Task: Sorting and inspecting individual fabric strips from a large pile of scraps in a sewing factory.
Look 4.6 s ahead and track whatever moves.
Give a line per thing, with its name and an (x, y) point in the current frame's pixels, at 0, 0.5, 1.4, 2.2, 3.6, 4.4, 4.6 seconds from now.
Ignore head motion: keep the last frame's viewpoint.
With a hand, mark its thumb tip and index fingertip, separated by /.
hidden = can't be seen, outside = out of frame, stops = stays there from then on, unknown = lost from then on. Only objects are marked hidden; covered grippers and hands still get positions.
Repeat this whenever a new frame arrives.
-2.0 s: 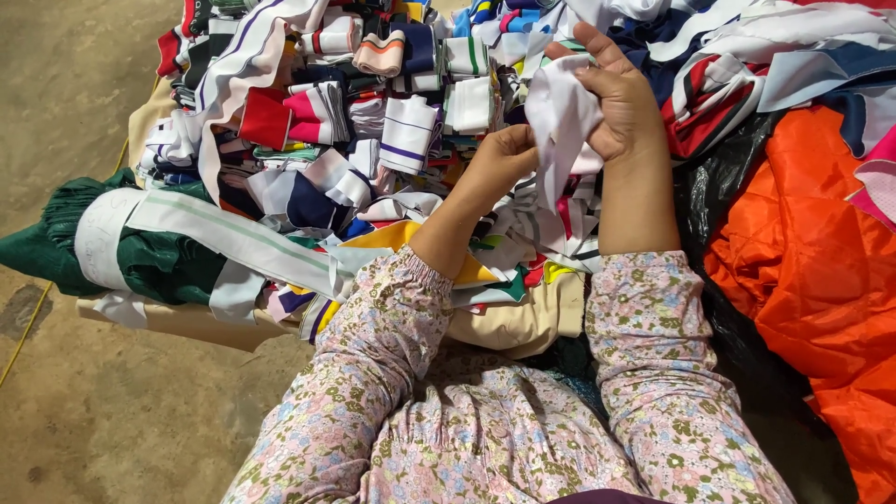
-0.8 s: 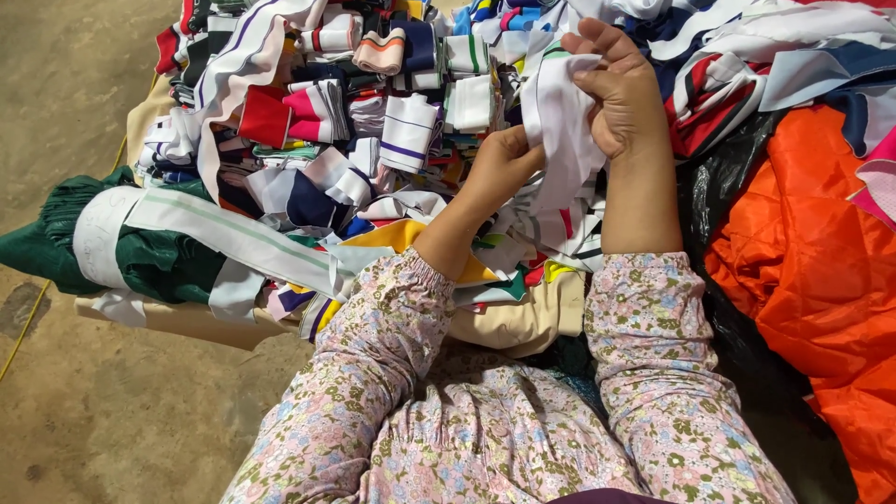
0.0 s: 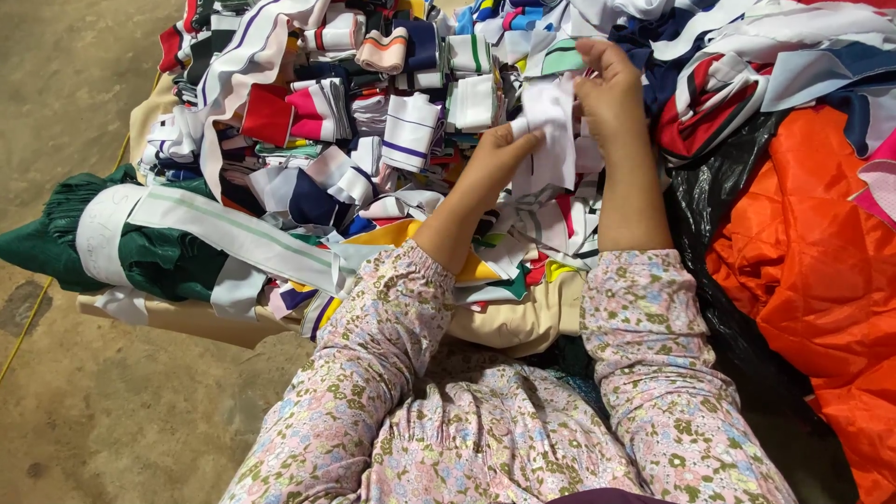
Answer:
white fabric strip with thin dark edge: (547, 129) (534, 141) (539, 140) (528, 139) (548, 130) (559, 144) (548, 151)
left hand: (543, 135)/(550, 132) (507, 104)/(528, 111) (543, 133)/(566, 144) (502, 109)/(522, 126) (534, 112)/(542, 129) (553, 166)/(504, 178) (554, 147)/(558, 159)
right hand: (574, 81)/(574, 44) (540, 158)/(520, 125) (577, 64)/(578, 78) (520, 170)/(505, 148) (581, 47)/(549, 44) (583, 61)/(603, 47) (558, 83)/(567, 71)

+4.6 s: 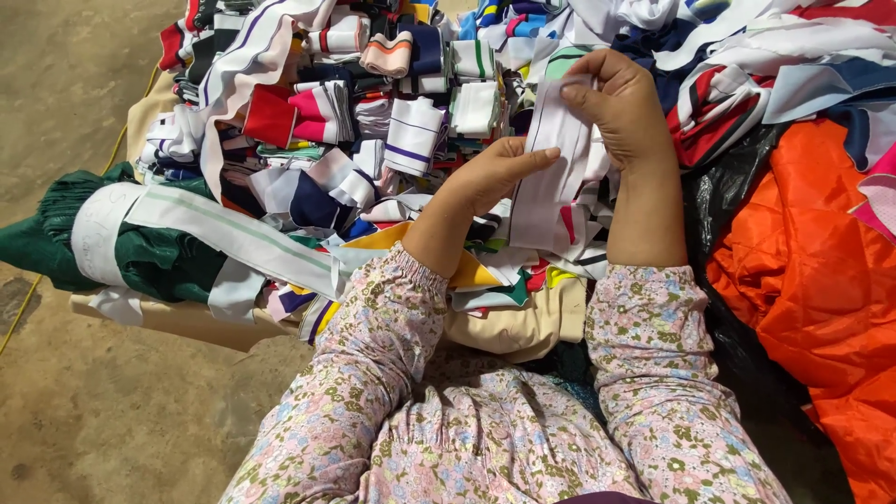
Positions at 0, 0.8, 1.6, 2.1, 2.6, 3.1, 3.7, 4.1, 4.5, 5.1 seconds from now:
white fabric strip with thin dark edge: (550, 157) (544, 168) (534, 170) (539, 143) (546, 139) (526, 139) (535, 130) (546, 114) (522, 126) (542, 125)
left hand: (556, 153)/(560, 165) (546, 148)/(552, 141) (506, 115)/(526, 123) (526, 115)/(534, 115) (546, 127)/(551, 153) (511, 110)/(529, 118) (526, 118)/(534, 108) (540, 137)/(543, 124) (508, 99)/(522, 103) (535, 142)/(516, 63)
right hand: (561, 89)/(571, 77) (560, 80)/(565, 119) (527, 136)/(523, 124) (569, 81)/(560, 58) (566, 79)/(569, 79) (539, 135)/(527, 120) (551, 114)/(549, 64) (555, 93)/(553, 80) (535, 134)/(528, 117) (542, 131)/(538, 120)

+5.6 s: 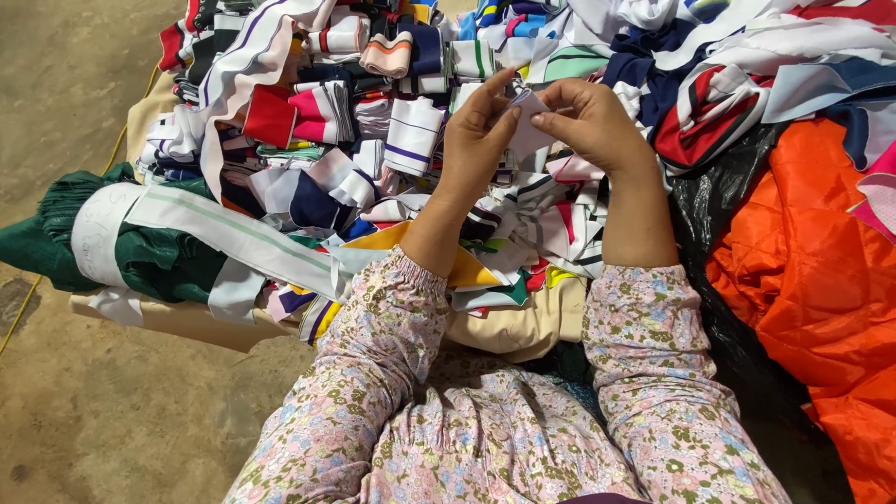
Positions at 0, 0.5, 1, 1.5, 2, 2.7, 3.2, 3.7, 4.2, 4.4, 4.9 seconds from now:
white fabric strip with thin dark edge: (528, 123) (485, 94) (480, 102) (482, 100) (482, 93) (474, 93) stops
dark and grey fabric strip with blue stripe: hidden hidden hidden hidden hidden (563, 108) (566, 126) (521, 125) (460, 109) (454, 98) (582, 108)
left hand: (516, 111)/(512, 68) (477, 93)/(448, 37) (460, 102)/(448, 41) (466, 103)/(454, 37) (486, 121)/(499, 101) (504, 110)/(515, 77) (575, 164)/(573, 109) (493, 95)/(516, 72) (381, 85)/(391, 39) (378, 80)/(380, 33) (584, 171)/(594, 149)
right hand: (533, 120)/(531, 112) (547, 87)/(544, 70) (554, 82)/(550, 66) (504, 128)/(494, 97) (545, 110)/(531, 101) (566, 81)/(563, 97) (551, 88)/(537, 87) (531, 168)/(519, 155) (575, 168)/(567, 166) (557, 142)/(552, 146) (610, 88)/(564, 99)

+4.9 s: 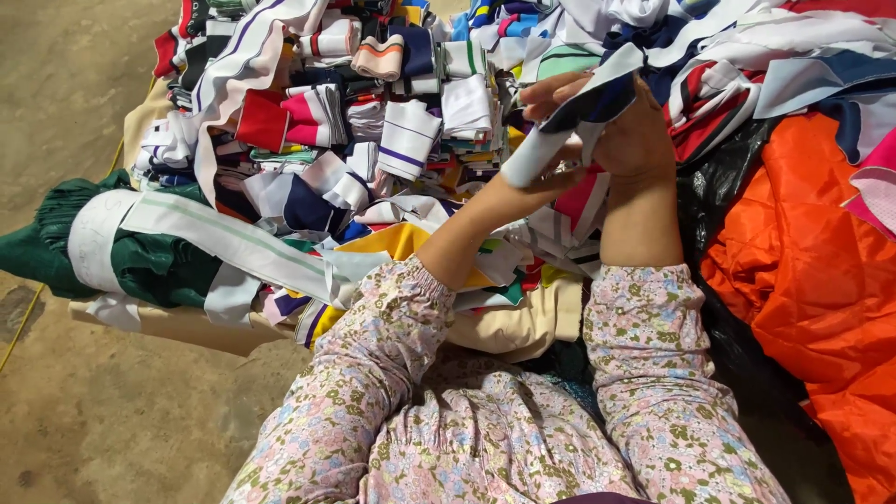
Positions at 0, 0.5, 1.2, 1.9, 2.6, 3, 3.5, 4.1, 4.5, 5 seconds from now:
dark and grey fabric strip with blue stripe: (574, 112) (564, 111) (570, 81) (521, 157) (523, 160) (546, 146) (491, 192) (553, 142) (566, 121) (568, 140)
left hand: (578, 175)/(589, 152) (529, 143)/(534, 154) (403, 121)/(434, 157) (534, 127)/(540, 90) (528, 121)/(534, 127) (543, 161)/(531, 167) (499, 115)/(513, 102) (543, 177)/(547, 179) (518, 149)/(525, 145) (540, 167)/(552, 166)
right hand: (602, 93)/(556, 104) (614, 39)/(601, 37) (728, 36)/(719, 13) (535, 95)/(521, 55) (554, 63)/(532, 107) (610, 49)/(607, 25) (586, 132)/(546, 132) (602, 37)/(595, 32) (672, 30)/(672, 21) (631, 53)/(644, 28)

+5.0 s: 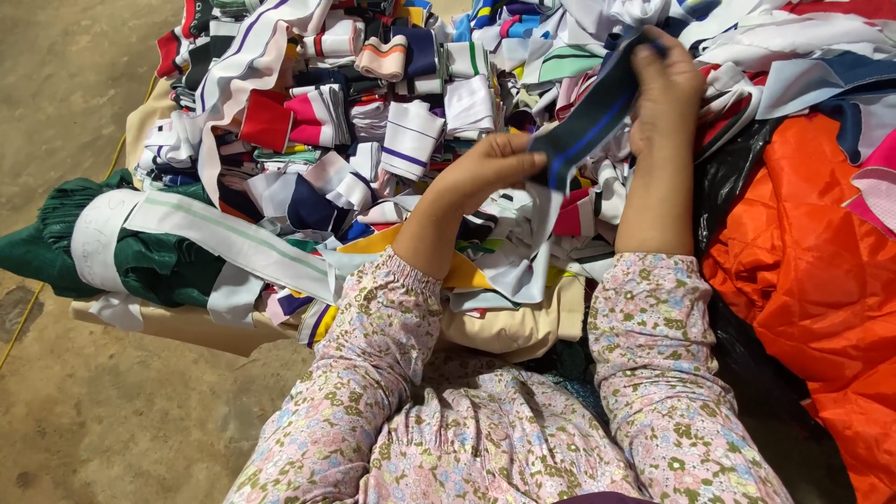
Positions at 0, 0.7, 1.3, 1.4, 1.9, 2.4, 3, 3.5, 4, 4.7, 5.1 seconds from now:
dark and grey fabric strip with blue stripe: (571, 137) (554, 124) (529, 155) (524, 157) (539, 153) (561, 133) (513, 151) (523, 145) (537, 131) (555, 114) (585, 124)
left hand: (544, 164)/(556, 163) (546, 164)/(546, 161) (531, 129)/(536, 144) (526, 126)/(524, 146) (538, 146)/(543, 152) (531, 148)/(529, 159) (503, 114)/(545, 153) (489, 102)/(547, 128) (524, 125)/(542, 109) (554, 172)/(544, 180) (525, 142)/(535, 140)
right hand: (635, 51)/(648, 27) (586, 50)/(585, 66) (545, 91)/(524, 91) (528, 102)/(518, 83) (553, 85)/(553, 96) (627, 54)/(618, 79) (525, 151)/(511, 143) (560, 146)/(511, 133) (550, 95)/(530, 89) (568, 71)/(564, 57) (713, 30)/(694, 5)

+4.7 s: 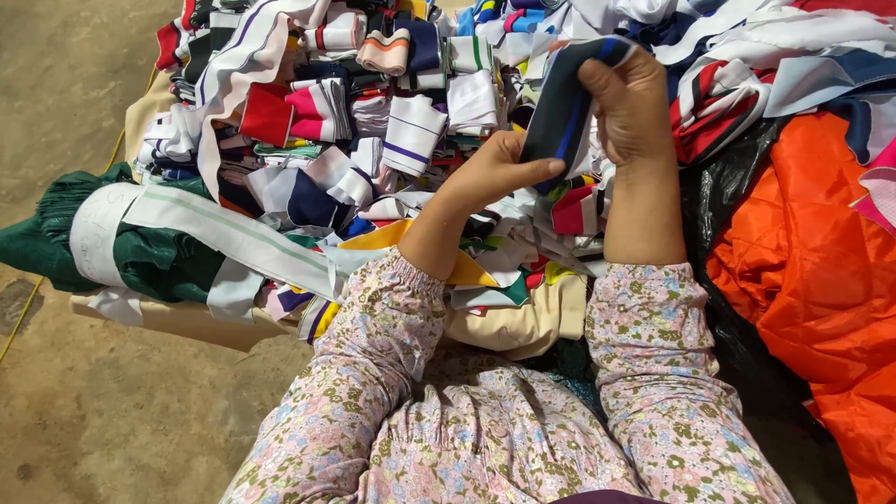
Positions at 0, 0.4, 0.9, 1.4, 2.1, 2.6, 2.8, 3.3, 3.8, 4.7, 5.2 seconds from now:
dark and grey fabric strip with blue stripe: (563, 109) (592, 119) (614, 136) (573, 140) (544, 152) (527, 169) (522, 162) (526, 154) (552, 139) (521, 169) (527, 163)
left hand: (561, 168)/(550, 176) (532, 138)/(542, 136) (550, 237)/(510, 225) (551, 141)/(547, 93) (545, 141)/(541, 154) (518, 109)/(525, 134) (495, 95)/(515, 107) (513, 106)/(532, 108) (546, 137)/(544, 153) (492, 101)/(505, 104) (514, 104)/(528, 69)
right hand: (577, 65)/(573, 51) (725, 24)/outside (735, 24)/(703, 2) (594, 66)/(593, 42) (561, 76)/(561, 63) (535, 108)/(535, 94) (527, 128)/(517, 116) (558, 96)/(535, 64) (587, 51)/(589, 64) (531, 122)/(514, 108) (530, 118)/(522, 113)

